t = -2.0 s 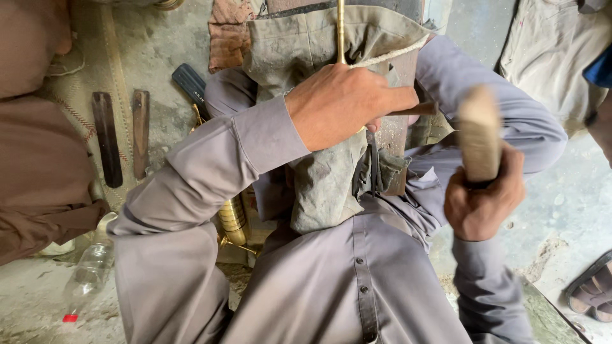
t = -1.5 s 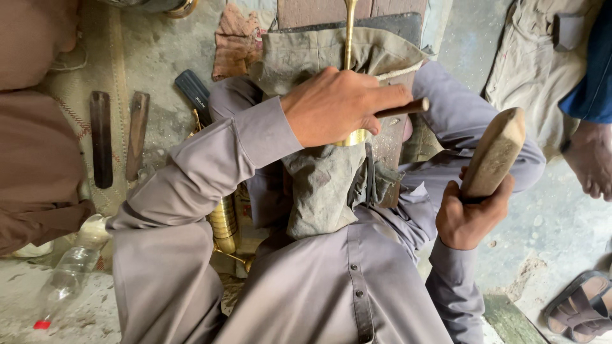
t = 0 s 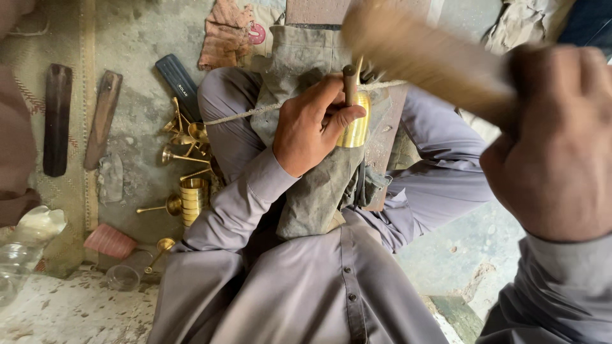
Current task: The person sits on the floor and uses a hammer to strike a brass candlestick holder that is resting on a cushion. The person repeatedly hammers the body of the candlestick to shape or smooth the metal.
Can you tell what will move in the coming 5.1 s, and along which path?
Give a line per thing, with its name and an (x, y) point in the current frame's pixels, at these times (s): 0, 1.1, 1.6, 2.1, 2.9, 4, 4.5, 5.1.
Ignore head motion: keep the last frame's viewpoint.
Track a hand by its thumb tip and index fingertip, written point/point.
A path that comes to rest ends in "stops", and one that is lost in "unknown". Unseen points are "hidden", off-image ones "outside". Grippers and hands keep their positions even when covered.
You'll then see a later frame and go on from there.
flat wooden mallet bar: (459, 76) (504, 113) (449, 105) (491, 81) (497, 94) (476, 99) (469, 133) (454, 178)
small dark metal chisel: (350, 91) (332, 109) (350, 106) (369, 104) (388, 106) (321, 125) hidden hidden
left hand: (367, 110)/(350, 91) (355, 117)/(341, 108) (352, 127)/(335, 108) (380, 121)/(369, 94) (390, 126)/(388, 97) (347, 143)/(336, 135) (288, 311)/(315, 327) (313, 306)/(347, 308)
right hand: (529, 117)/(532, 73) (553, 158)/(550, 116) (489, 99)/(474, 61) (542, 118)/(540, 71) (532, 125)/(535, 90) (416, 202)/(424, 164) (443, 150)/(454, 144) (437, 173)/(448, 174)

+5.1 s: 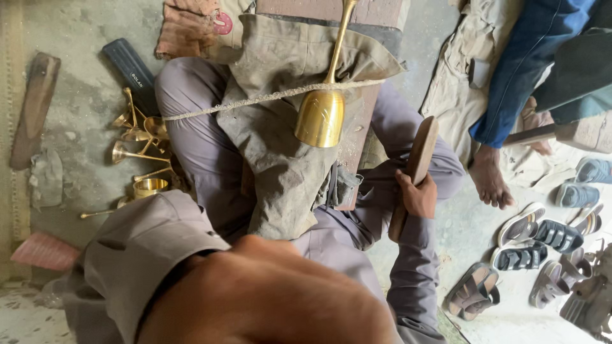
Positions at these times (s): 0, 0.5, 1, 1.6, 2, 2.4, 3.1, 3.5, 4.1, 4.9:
flat wooden mallet bar: (415, 175) (440, 144) (450, 103) (471, 137) (464, 145) (455, 93) (426, 109) (374, 109) (386, 141) (450, 140)
small dark metal chisel: hidden (318, 113) (333, 113) (375, 122) (356, 114) (319, 108) (297, 109) (285, 109) (292, 119) (369, 91)
left hand: outside (337, 131)/(326, 94) (347, 130)/(334, 106) (366, 137)/(379, 113) (361, 127)/(361, 104) (333, 130)/(322, 105) (323, 130)/(312, 115) (298, 125)/(288, 110) (305, 135)/(295, 115) (365, 117)/(371, 77)
right hand: (399, 171)/(409, 171) (428, 169)/(454, 136) (475, 123)/(480, 76) (459, 167)/(480, 130) (478, 164)/(489, 131) (475, 128)/(488, 69) (448, 99)/(423, 79) (364, 150)/(381, 112) (382, 162)/(393, 137) (418, 167)/(458, 133)

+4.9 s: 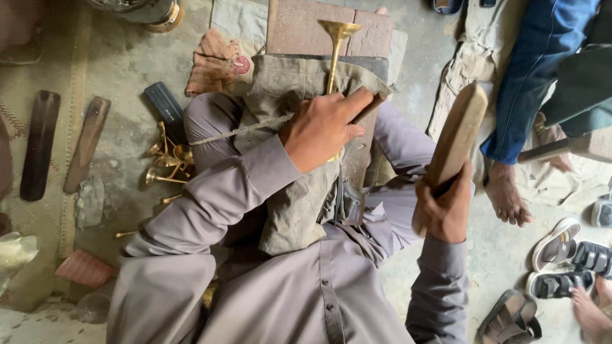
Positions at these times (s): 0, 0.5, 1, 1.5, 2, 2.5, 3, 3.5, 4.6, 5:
flat wooden mallet bar: (450, 156) (458, 140) (430, 162) (473, 124) (457, 160) (433, 169) (424, 188) (422, 205) (433, 131) (422, 126)
small dark metal chisel: (366, 111) (385, 118) (390, 137) (374, 125) (380, 125) (383, 138) (392, 150) hidden (308, 134) (327, 130)
left hand: (365, 133)/(367, 99) (371, 131)/(376, 115) (376, 138)/(381, 134) (367, 148)/(375, 118) (373, 149)/(377, 117) (374, 143)/(379, 132) (374, 153)/(379, 144) (361, 159)/(373, 158) (332, 144)/(316, 138) (329, 148)/(316, 132)
right hand: (422, 182)/(457, 149) (453, 172)/(468, 144) (425, 187)/(446, 166) (469, 158)/(474, 134) (461, 180)/(473, 158) (423, 196)/(437, 173) (397, 209)/(421, 192) (386, 219)/(415, 206) (453, 141)/(459, 100) (419, 109)/(426, 91)

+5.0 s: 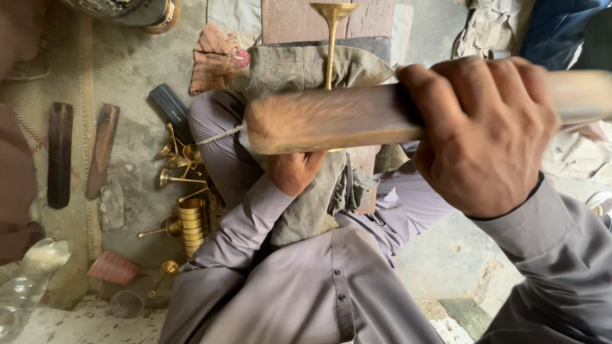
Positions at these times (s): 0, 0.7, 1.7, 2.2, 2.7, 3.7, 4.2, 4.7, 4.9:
flat wooden mallet bar: (421, 110) (471, 108) (484, 120) (463, 135) (450, 112) (460, 119) (474, 73) (468, 51) (463, 78)
small dark metal chisel: (325, 120) (365, 109) (383, 118) (368, 122) (361, 122) (349, 124) (339, 86) (350, 92) (360, 94)
left hand: (330, 138)/(315, 122) (368, 132)/(369, 94) (370, 136)/(390, 107) (362, 143)/(373, 107) (357, 136)/(367, 110) (350, 138)/(351, 114) (351, 109)/(337, 78) (357, 114)/(345, 81) (361, 121)/(356, 85)
right hand: (417, 91)/(423, 71) (495, 136)/(495, 102) (447, 160)/(465, 139) (461, 156)/(474, 131) (464, 122)/(463, 98) (493, 131)/(484, 115) (505, 93)/(498, 64) (484, 67)/(473, 25) (474, 87)/(473, 58)

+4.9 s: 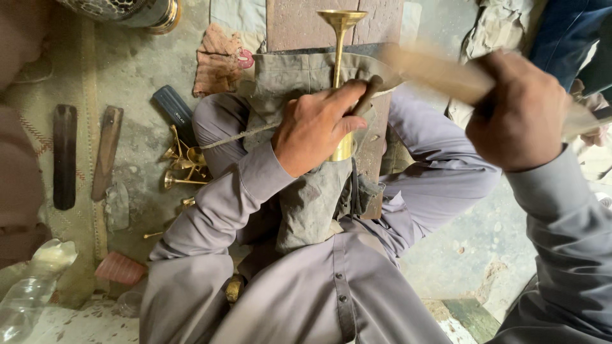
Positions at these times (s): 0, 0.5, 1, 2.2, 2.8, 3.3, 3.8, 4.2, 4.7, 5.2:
flat wooden mallet bar: (473, 84) (480, 94) (455, 127) (398, 134) (391, 119) (464, 39) (432, 12) (395, 28) (393, 38) (401, 90)
small dark metal chisel: (365, 97) (374, 110) (378, 124) (303, 106) (298, 97) (326, 86) (316, 91) (310, 103) (308, 114) hidden
left hand: (365, 126)/(361, 88) (372, 133)/(380, 97) (369, 139)/(385, 109) (320, 120)/(310, 99) (316, 114)/(303, 96) (339, 112)/(328, 84) (333, 113)/(316, 85) (328, 118)/(311, 108) (328, 126)/(313, 117) (329, 139)/(313, 133)
right hand: (484, 94)/(484, 64) (481, 120)/(489, 92) (468, 143)/(478, 119) (386, 173)/(399, 134) (379, 164)/(381, 128) (449, 87)/(472, 48) (465, 48)/(434, 11) (429, 36)/(416, 10) (429, 53)/(424, 35) (429, 76)/(421, 63)

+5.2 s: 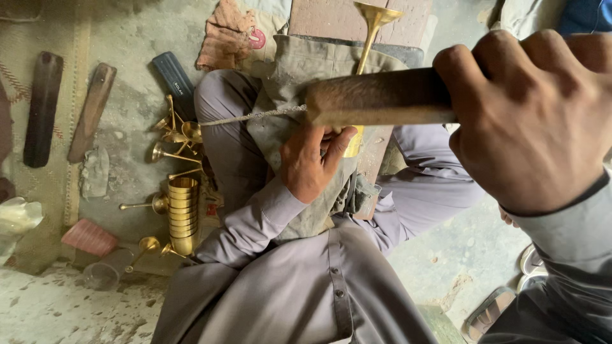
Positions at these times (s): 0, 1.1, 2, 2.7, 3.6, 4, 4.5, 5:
flat wooden mallet bar: (440, 96) (533, 92) (496, 119) (514, 100) (483, 133) (502, 129) (479, 144) (485, 147)
small dark metal chisel: hidden (388, 97) (398, 101) (405, 109) (409, 115) (408, 119) (404, 124) (404, 127)
left hand: (350, 136)/(333, 128) (388, 117)/(384, 84) (392, 120)/(400, 90) (396, 125)/(404, 101) (397, 131)/(405, 109) (396, 135)/(401, 114) (390, 139)/(395, 118) (389, 142)/(396, 124)
right hand: (470, 87)/(467, 72) (513, 122)/(531, 87) (506, 131)/(516, 101) (479, 143)/(486, 125) (462, 161)/(483, 135) (470, 160)/(489, 143) (485, 167)/(501, 147) (471, 161)/(486, 149)

